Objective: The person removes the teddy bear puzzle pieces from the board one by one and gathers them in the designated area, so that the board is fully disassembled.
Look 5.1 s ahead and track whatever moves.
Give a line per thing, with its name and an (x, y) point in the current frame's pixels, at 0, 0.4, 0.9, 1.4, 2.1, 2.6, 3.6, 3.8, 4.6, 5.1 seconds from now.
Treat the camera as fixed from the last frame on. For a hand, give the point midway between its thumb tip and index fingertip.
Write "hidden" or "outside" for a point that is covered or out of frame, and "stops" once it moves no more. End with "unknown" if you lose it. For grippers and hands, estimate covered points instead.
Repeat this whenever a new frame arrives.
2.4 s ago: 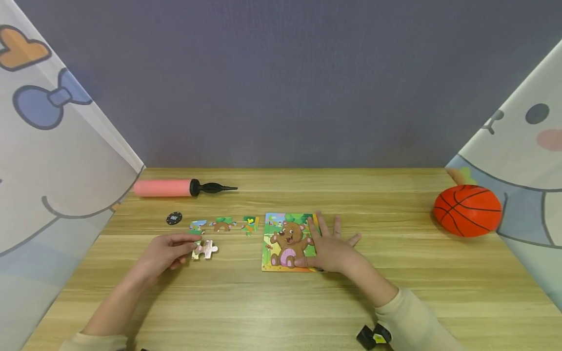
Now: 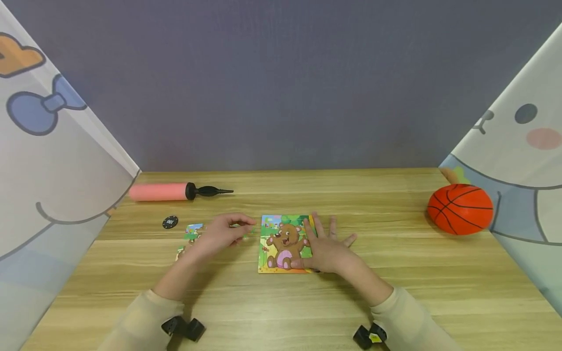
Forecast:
brown jigsaw piece with bear face and chest: (288, 242) (288, 242) (288, 242) (290, 242) (290, 240) (290, 238) (291, 239) (291, 239) (278, 239) (261, 243)
left hand: (251, 230) (270, 233) (285, 237) (290, 242) (289, 244) (290, 241) (287, 233) (286, 233) (272, 236) (255, 238)

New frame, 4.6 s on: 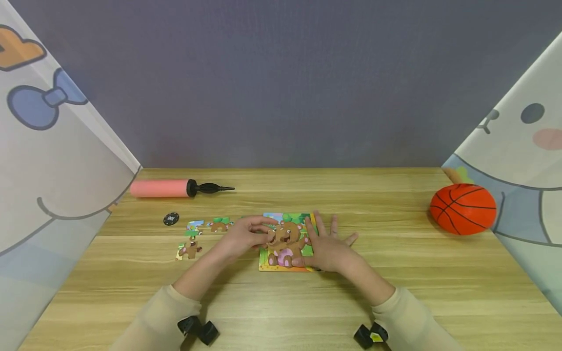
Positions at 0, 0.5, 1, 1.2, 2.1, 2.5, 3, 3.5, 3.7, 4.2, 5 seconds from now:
brown jigsaw piece with bear face and chest: (279, 237) (263, 241) (248, 245) (243, 247) (223, 250) (217, 250) (212, 248) stops
left hand: (273, 234) (257, 236) (242, 240) (237, 241) (217, 243) (211, 243) (207, 245) (206, 246) (206, 246) (208, 248) (213, 241)

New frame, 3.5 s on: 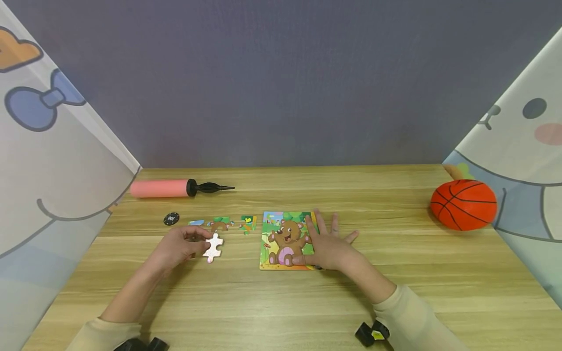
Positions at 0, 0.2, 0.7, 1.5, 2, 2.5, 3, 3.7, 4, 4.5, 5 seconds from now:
left hand: (207, 245) (206, 245) (209, 248) (214, 240) (232, 239) (258, 243) (279, 246) (294, 240) (301, 241) stops

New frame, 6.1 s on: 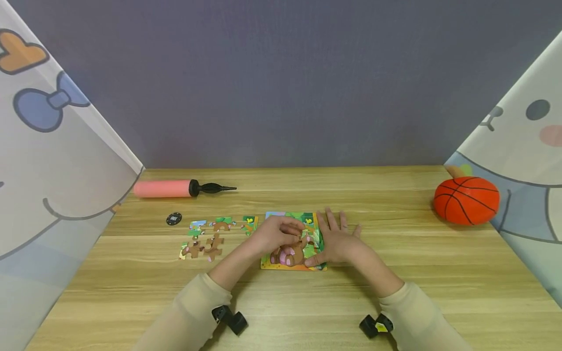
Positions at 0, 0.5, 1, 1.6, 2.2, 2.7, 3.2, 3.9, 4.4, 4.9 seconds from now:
jigsaw piece with bear paw and green leaves: (311, 238) (309, 237) (304, 237) (288, 236) (275, 236) (263, 236) (252, 240) (247, 245) stops
left hand: (302, 237) (301, 236) (295, 234) (277, 234) (265, 233) (252, 235) (240, 239) (236, 243) (235, 242) (249, 243)

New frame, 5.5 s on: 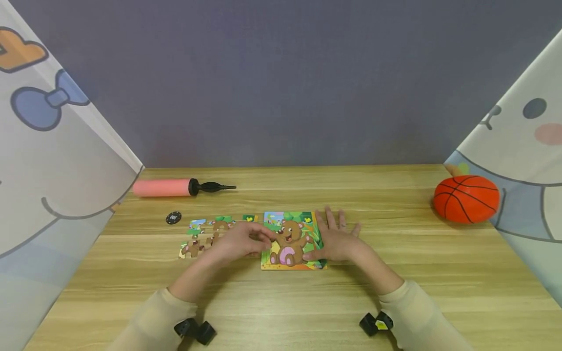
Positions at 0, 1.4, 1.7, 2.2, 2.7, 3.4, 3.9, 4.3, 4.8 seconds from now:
corner jigsaw piece with bear foot: (273, 257) (274, 254) (274, 254) (276, 253) (274, 252) (261, 255) (245, 258) (236, 261) (225, 263)
left hand: (271, 249) (274, 256) (274, 257) (274, 253) (272, 245) (257, 247) (243, 250) (233, 254) (220, 255)

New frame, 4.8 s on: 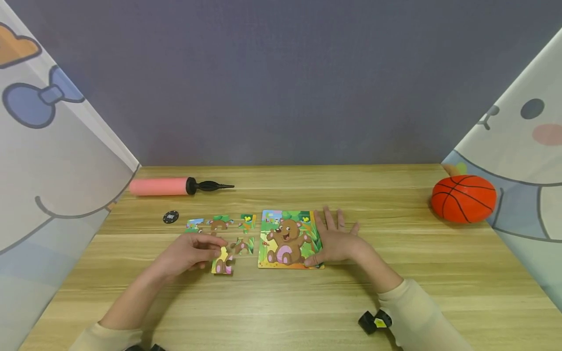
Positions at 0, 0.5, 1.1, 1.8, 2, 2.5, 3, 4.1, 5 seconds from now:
corner jigsaw piece with bear foot: (223, 262) (209, 268) (192, 271) (178, 274) stops
left hand: (218, 254) (206, 261) (188, 263) (174, 266) (173, 266) (180, 258) (199, 257) (238, 255) (269, 255)

